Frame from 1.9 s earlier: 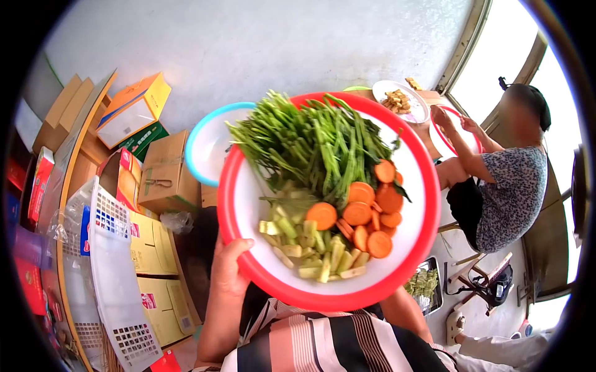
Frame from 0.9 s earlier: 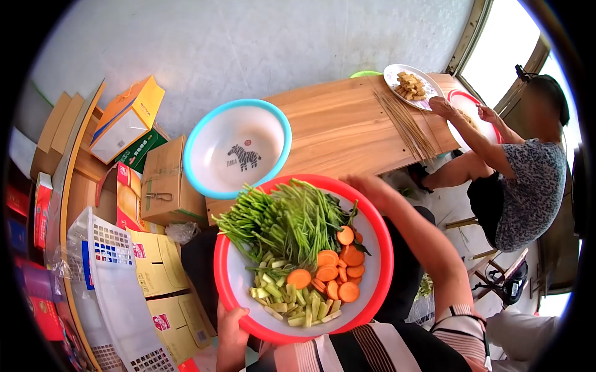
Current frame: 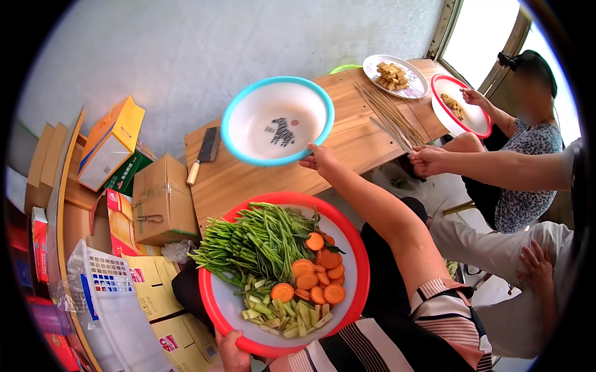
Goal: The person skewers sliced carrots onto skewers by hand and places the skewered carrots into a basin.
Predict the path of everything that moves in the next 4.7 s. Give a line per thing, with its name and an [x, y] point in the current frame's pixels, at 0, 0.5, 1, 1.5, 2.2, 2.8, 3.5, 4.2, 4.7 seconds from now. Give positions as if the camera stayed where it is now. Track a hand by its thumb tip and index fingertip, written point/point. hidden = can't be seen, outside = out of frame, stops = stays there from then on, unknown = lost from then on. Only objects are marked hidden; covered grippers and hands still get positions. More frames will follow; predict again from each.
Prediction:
red-rimmed basin of vegetables: [284, 273] [282, 275] [259, 219] [255, 211] [237, 197] stops
blue-rimmed zebra basin: [277, 121] [304, 109] stops
thin metal skewer: hidden hidden hidden hidden hidden hidden hidden [377, 158] [337, 227]
left hand: [240, 334]/[227, 310] [238, 333]/[223, 311] [198, 234]/[197, 221] [203, 230]/[184, 210] [203, 241]/[196, 229] [201, 212]/[203, 208] [220, 219]/[221, 213] [232, 217]/[231, 213] [277, 230]/[284, 218]
right hand: [308, 144]/[306, 148] [326, 205]/[307, 217] [313, 218]/[310, 204] [292, 229]/[283, 229] [262, 227]/[253, 228] [371, 241]/[354, 239] [406, 202]/[402, 202] [380, 176]/[380, 178] [351, 260]/[353, 263]

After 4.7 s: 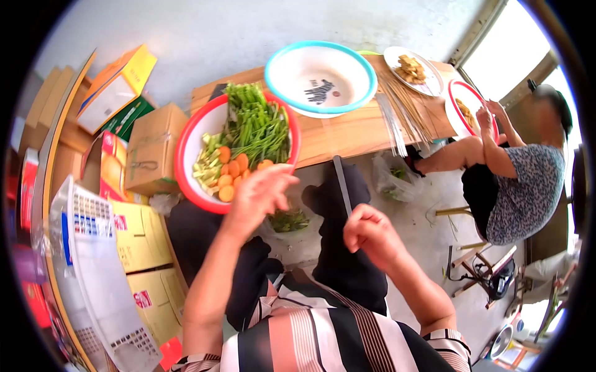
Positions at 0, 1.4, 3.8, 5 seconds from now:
thin metal skewer: [343, 188] [302, 152] [272, 206] [273, 207]
left hand: [281, 180]/[290, 170] [262, 173]/[265, 165] [214, 144]/[232, 143] [215, 143]/[233, 146]
right hand: [352, 225]/[354, 229] [301, 135]/[288, 131] [254, 184]/[246, 186] [254, 186]/[246, 188]

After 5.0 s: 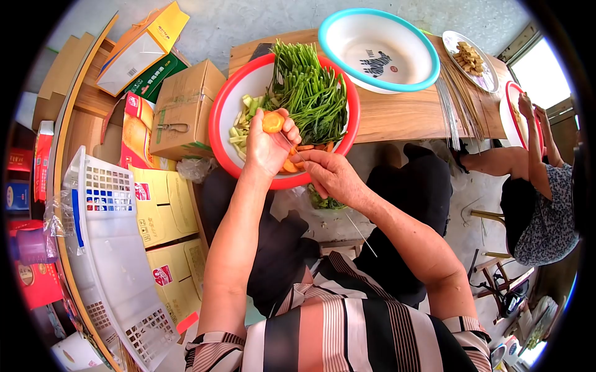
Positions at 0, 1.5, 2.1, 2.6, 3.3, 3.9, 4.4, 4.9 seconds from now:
thin metal skewer: [328, 193] [323, 192] [322, 193] [308, 179] [333, 149] [353, 153] [346, 157] [310, 174]
round carrot slice: [272, 123] [280, 123] [283, 126] [262, 121] [316, 111] [338, 116] [327, 126] [299, 157]
left hand: [262, 109]/[285, 114] [268, 108]/[291, 118] [272, 112]/[296, 123] [245, 107]/[275, 113] [256, 105]/[276, 107] [277, 149]/[268, 140] [283, 140]/[275, 132] [243, 115]/[265, 108]
right hand: [307, 165]/[297, 165] [301, 155]/[287, 155] [301, 150]/[287, 153] [297, 160]/[287, 164] [326, 132]/[315, 136] [351, 137]/[339, 142] [342, 143]/[330, 151] [315, 173]/[311, 179]

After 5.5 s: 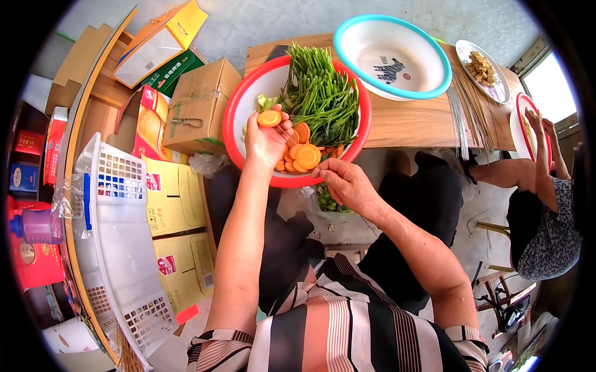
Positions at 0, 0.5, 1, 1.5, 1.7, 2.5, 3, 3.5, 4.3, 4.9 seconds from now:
thin metal skewer: [319, 173] [318, 173] [318, 173] [312, 176] [309, 176] [305, 174] [304, 170] [303, 168] [302, 162] [299, 162]
round carrot slice: [308, 156] [307, 157] [307, 157] [301, 160] [297, 162] [295, 158] [294, 153] [293, 151] [292, 143] [290, 147]
right hand: [324, 175]/[318, 180] [323, 174]/[317, 180] [322, 174]/[316, 180] [316, 179]/[312, 183] [312, 181]/[310, 185] [307, 173]/[303, 180] [304, 169]/[301, 177] [304, 167]/[300, 175] [302, 161]/[298, 168] [300, 163]/[293, 168]

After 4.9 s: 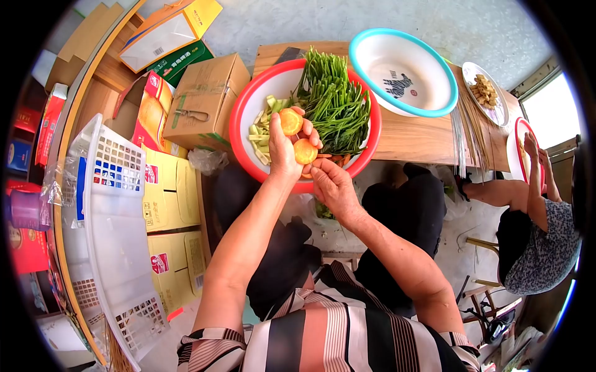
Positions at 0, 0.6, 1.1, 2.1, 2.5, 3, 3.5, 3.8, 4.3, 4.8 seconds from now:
thin metal skewer: [313, 168] [314, 169] [312, 163] [308, 164] [324, 156] [309, 146] [376, 103] [412, 81] [421, 84] [424, 92]
round carrot slice: [304, 152] [306, 150] [304, 147] [296, 147] [317, 137] [295, 127] [359, 77] [398, 62] [411, 72] [411, 77]
round carrot slice: [290, 122] [293, 122] [290, 121] [280, 126] [306, 113] [280, 108] [345, 60] [389, 52] [407, 67] [409, 71]
left hand: [275, 112]/[301, 114] [279, 113]/[304, 115] [265, 110]/[307, 108] [248, 116]/[290, 119] [312, 117]/[319, 111] [289, 110]/[293, 103] [296, 109]/[308, 107] [308, 109]/[319, 108] [323, 109]/[333, 111] [323, 114]/[332, 114]
right hand: [313, 169]/[306, 174] [314, 169]/[307, 173] [313, 164]/[308, 168] [310, 172]/[309, 172] [326, 160]/[321, 166] [333, 178]/[333, 173] [395, 136]/[392, 135] [419, 100]/[418, 102] [420, 89]/[426, 94] [456, 104]/[456, 106]

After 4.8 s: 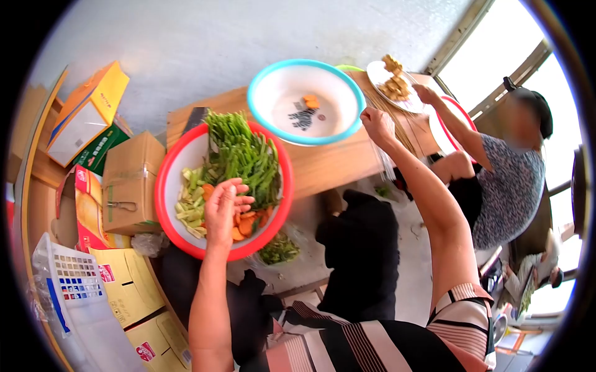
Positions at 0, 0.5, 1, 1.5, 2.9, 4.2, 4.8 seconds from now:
thin metal skewer: hidden hidden [376, 154] [387, 172] [303, 231] [281, 253] hidden
left hand: [230, 186]/[239, 181] [240, 189]/[247, 185] [242, 188]/[248, 185] [238, 191]/[247, 188] [224, 203]/[219, 203] [190, 189]/[207, 190] [191, 189]/[210, 190]
right hand: [363, 118]/[364, 119] [387, 181]/[390, 183] [381, 179]/[384, 180] [392, 178]/[391, 185] [291, 191]/[284, 200] [252, 232]/[248, 240] unknown

